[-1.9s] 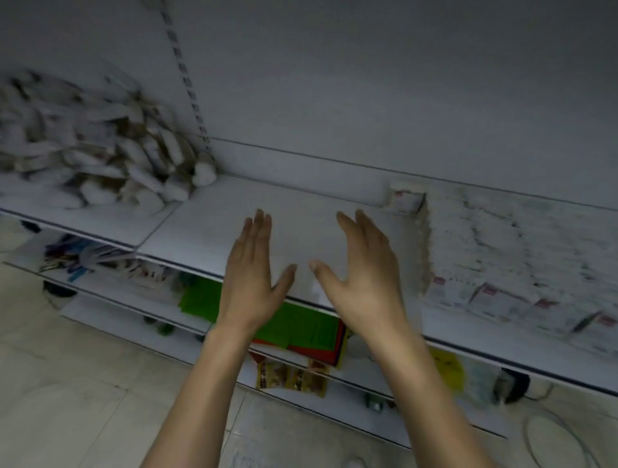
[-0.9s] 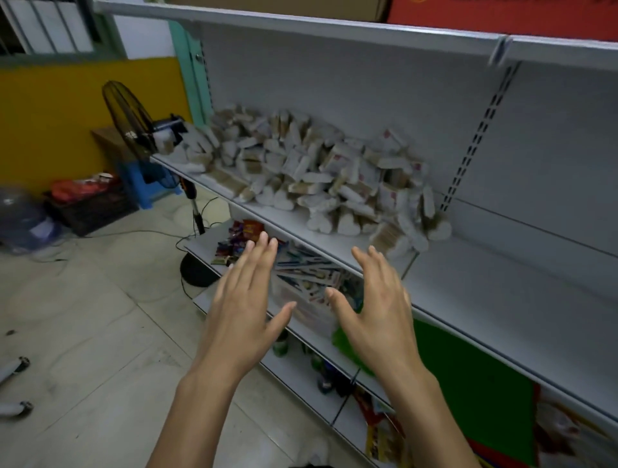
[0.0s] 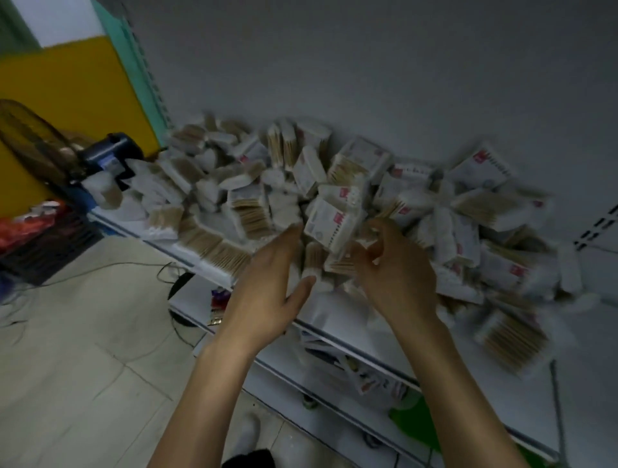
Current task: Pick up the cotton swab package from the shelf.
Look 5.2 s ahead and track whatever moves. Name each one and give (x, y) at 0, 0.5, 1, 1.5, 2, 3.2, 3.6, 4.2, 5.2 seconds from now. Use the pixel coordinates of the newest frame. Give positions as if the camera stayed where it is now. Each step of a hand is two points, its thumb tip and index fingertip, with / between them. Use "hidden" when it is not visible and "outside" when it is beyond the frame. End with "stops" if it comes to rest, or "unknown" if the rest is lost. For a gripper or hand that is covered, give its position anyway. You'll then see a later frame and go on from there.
cotton swab package: hidden (286, 225) (231, 185) (206, 234) (139, 176) (81, 173) (97, 172) (115, 184) (78, 182)
cotton swab package: (333, 220) (333, 220) (330, 205) (259, 188) (173, 167) (122, 181) (135, 181) (146, 199) (114, 184)
cotton swab package: (309, 172) (309, 172) (309, 172) (309, 172) (303, 179) (140, 162) (153, 162) (173, 182) (136, 177)
cotton swab package: hidden (238, 174) (238, 174) (238, 174) hidden (236, 171) (243, 172) (214, 165) (150, 176)
left hand: (317, 274)/(300, 222) (290, 232)/(295, 178) (235, 203)/(234, 189) (206, 240)/(220, 231) (131, 158)/(176, 163) (57, 160)/(137, 152) (78, 153)/(151, 157) (104, 170)/(165, 173) (74, 168)/(138, 163)
right hand: (352, 240)/(367, 218) (302, 212)/(303, 213) (342, 200)/(376, 187) (229, 196)/(231, 211) (299, 171)/(317, 144) (234, 172)/(243, 180) (237, 160)/(248, 155) (202, 172)/(208, 150) (111, 160)/(133, 129)

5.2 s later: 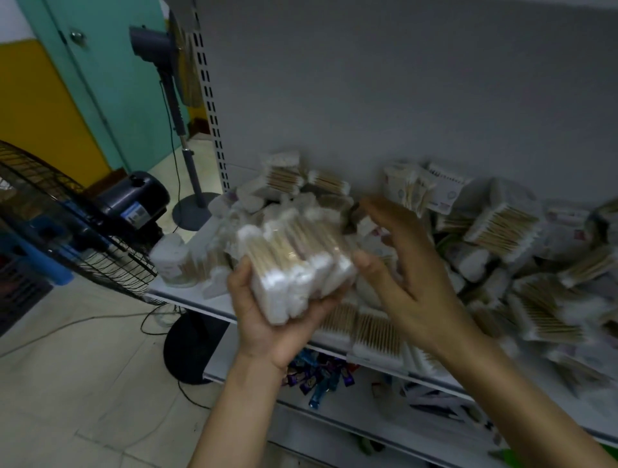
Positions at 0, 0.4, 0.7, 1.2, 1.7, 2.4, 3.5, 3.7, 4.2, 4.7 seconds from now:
cotton swab package: (263, 277) (162, 334) (163, 338) (213, 308) (270, 292) (271, 289) (230, 291) (233, 295) (151, 325) (105, 351)
cotton swab package: (288, 268) (190, 321) (190, 323) (236, 298) (292, 286) (296, 281) (256, 288) (261, 293) (186, 315) (140, 336)
cotton swab package: (309, 253) (205, 299) (204, 303) (253, 282) (311, 271) (318, 266) (277, 270) (283, 277) (209, 287) (157, 308)
cotton swab package: (331, 251) (235, 289) (234, 293) (277, 276) (330, 269) (341, 265) (302, 276) (311, 288) (247, 295) (198, 305)
cotton swab package: (287, 231) (287, 231) (280, 237) (340, 229) (371, 297) (372, 272) (319, 255) (324, 267) (263, 270) (214, 276)
cotton swab package: hidden hidden hidden hidden hidden hidden (380, 285) (361, 278) (293, 272) (233, 266)
left hand: (271, 262)/(310, 234) (168, 308)/(214, 276) (155, 322)/(202, 281) (205, 292)/(248, 260) (267, 279)/(303, 254) (266, 278)/(309, 246) (237, 268)/(296, 254) (241, 276)/(293, 265) (167, 301)/(226, 275) (107, 318)/(162, 289)
right hand: (355, 251)/(355, 199) (284, 258)/(293, 236) (261, 256)/(263, 207) (352, 233)/(350, 204) (373, 333)/(372, 286) (392, 277)/(376, 265) (386, 291)/(374, 292) (364, 238)/(370, 267) (226, 198)/(231, 224) (248, 226)/(260, 242)

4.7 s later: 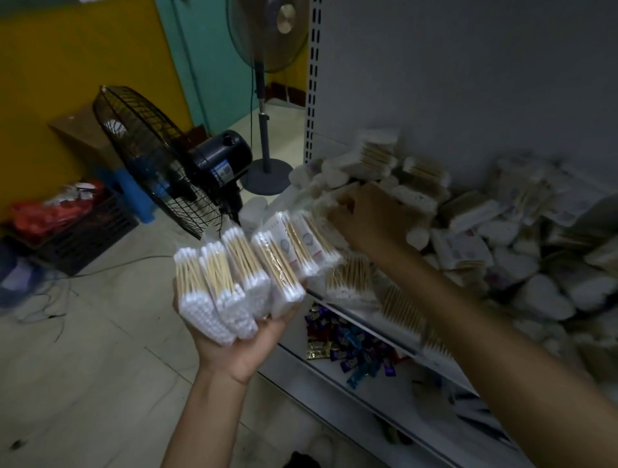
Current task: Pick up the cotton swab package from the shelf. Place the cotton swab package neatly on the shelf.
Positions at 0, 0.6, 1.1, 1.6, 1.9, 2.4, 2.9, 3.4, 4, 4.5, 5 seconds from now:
cotton swab package: (200, 296) (426, 288) hidden hidden outside outside hidden outside outside outside hidden
cotton swab package: (228, 290) (459, 295) hidden hidden outside outside hidden outside outside outside hidden
cotton swab package: (247, 268) (494, 282) hidden hidden outside outside hidden outside outside outside hidden
cotton swab package: (279, 272) (543, 309) hidden hidden hidden outside hidden outside outside outside hidden
cotton swab package: (294, 246) (562, 281) hidden hidden outside outside hidden outside outside outside outside
cotton swab package: (318, 241) (591, 286) hidden hidden hidden outside hidden outside outside outside hidden
cotton swab package: (333, 207) outside hidden hidden hidden outside outside hidden outside hidden hidden
left hand: (203, 268)/(251, 251) (482, 270)/(519, 262) unknown
right hand: (334, 202)/(344, 220) outside unknown

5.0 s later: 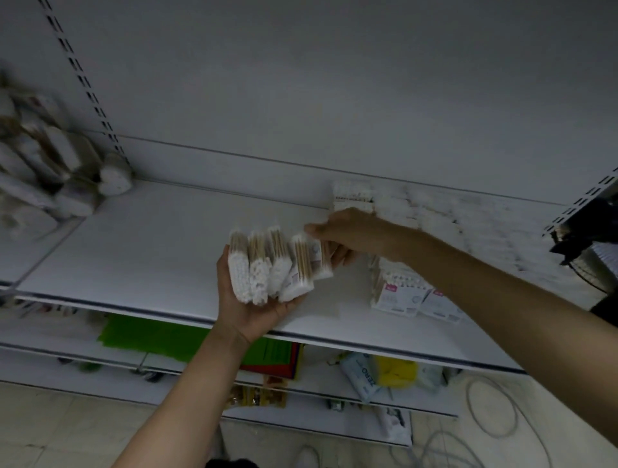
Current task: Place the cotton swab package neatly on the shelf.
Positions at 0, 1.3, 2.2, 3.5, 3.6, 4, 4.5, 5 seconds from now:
cotton swab package: (238, 268) (246, 264) (265, 265) (275, 275) (279, 277) (307, 278) (350, 261) (352, 259)
cotton swab package: (259, 267) (269, 269) (285, 270) (317, 282) (336, 255) (349, 249) (353, 238) (353, 238)
cotton swab package: (279, 260) (283, 253) (305, 251) hidden hidden hidden (353, 227) (353, 227)
cotton swab package: (298, 267) (323, 254) (346, 229) (351, 219) stops
cotton swab package: (321, 258) hidden (348, 209) stops
left hand: (242, 242)/(280, 238) (244, 244)/(285, 232) (266, 241)/(293, 238) (281, 258)/(297, 252) (273, 256)/(284, 249) (305, 262)/(309, 253) (351, 262)/(343, 244) (353, 260)/(333, 251)
right hand: (305, 229)/(316, 246) (328, 249)/(327, 231) (352, 216)/(346, 198) (320, 275)/(314, 254) (336, 248)/(328, 224) (347, 245)/(345, 207) (398, 261)/(404, 248) (391, 280)/(390, 269)

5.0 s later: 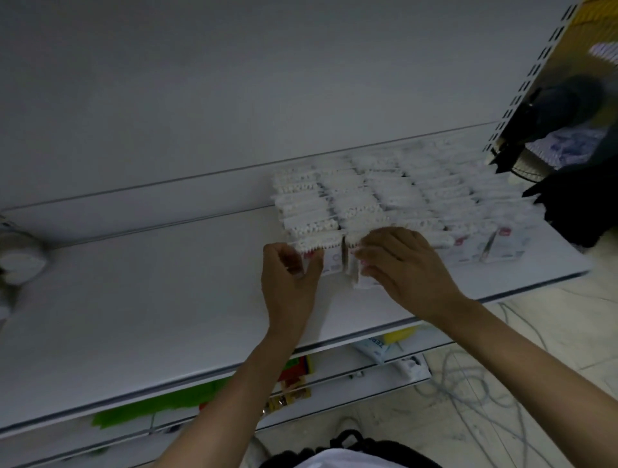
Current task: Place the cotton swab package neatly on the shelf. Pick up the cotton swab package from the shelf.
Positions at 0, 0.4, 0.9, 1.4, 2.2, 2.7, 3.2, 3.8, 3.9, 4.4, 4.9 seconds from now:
left hand: (321, 253)/(298, 253) (344, 253)/(302, 215) (348, 257)/(301, 216) (342, 248)/(277, 217) outside unknown
right hand: (365, 260)/(360, 249) (343, 256)/(348, 225) (345, 268)/(351, 226) (369, 258)/(375, 218) (3, 429)/outside unknown

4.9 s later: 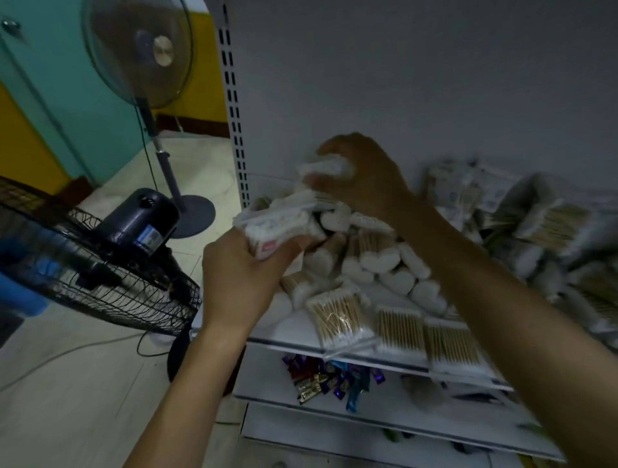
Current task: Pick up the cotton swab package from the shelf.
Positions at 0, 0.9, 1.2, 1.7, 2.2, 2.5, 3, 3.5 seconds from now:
cotton swab package: (280, 227) (289, 245) (302, 250) (322, 295) (274, 281) (272, 285) (287, 298) (220, 281)
cotton swab package: (326, 169) (357, 261) (370, 241) (351, 283) (300, 268) (307, 274) (318, 277) (246, 250)
cotton swab package: hidden (354, 222) (354, 222) (354, 222) (356, 227) (357, 213) (328, 282) (258, 249)
left hand: (315, 240)/(289, 216) (306, 242)/(297, 224) (302, 239)/(305, 221) (326, 284)/(311, 252) (253, 260)/(288, 249) (266, 278)/(291, 255) (288, 300)/(311, 266) (202, 270)/(248, 240)
right hand: (303, 175)/(318, 156) (355, 266)/(354, 250) (376, 223)/(375, 218) (343, 263)/(333, 254) (365, 258)/(356, 217) (369, 226)/(366, 204) (317, 239)/(315, 261) (314, 289)/(308, 243)

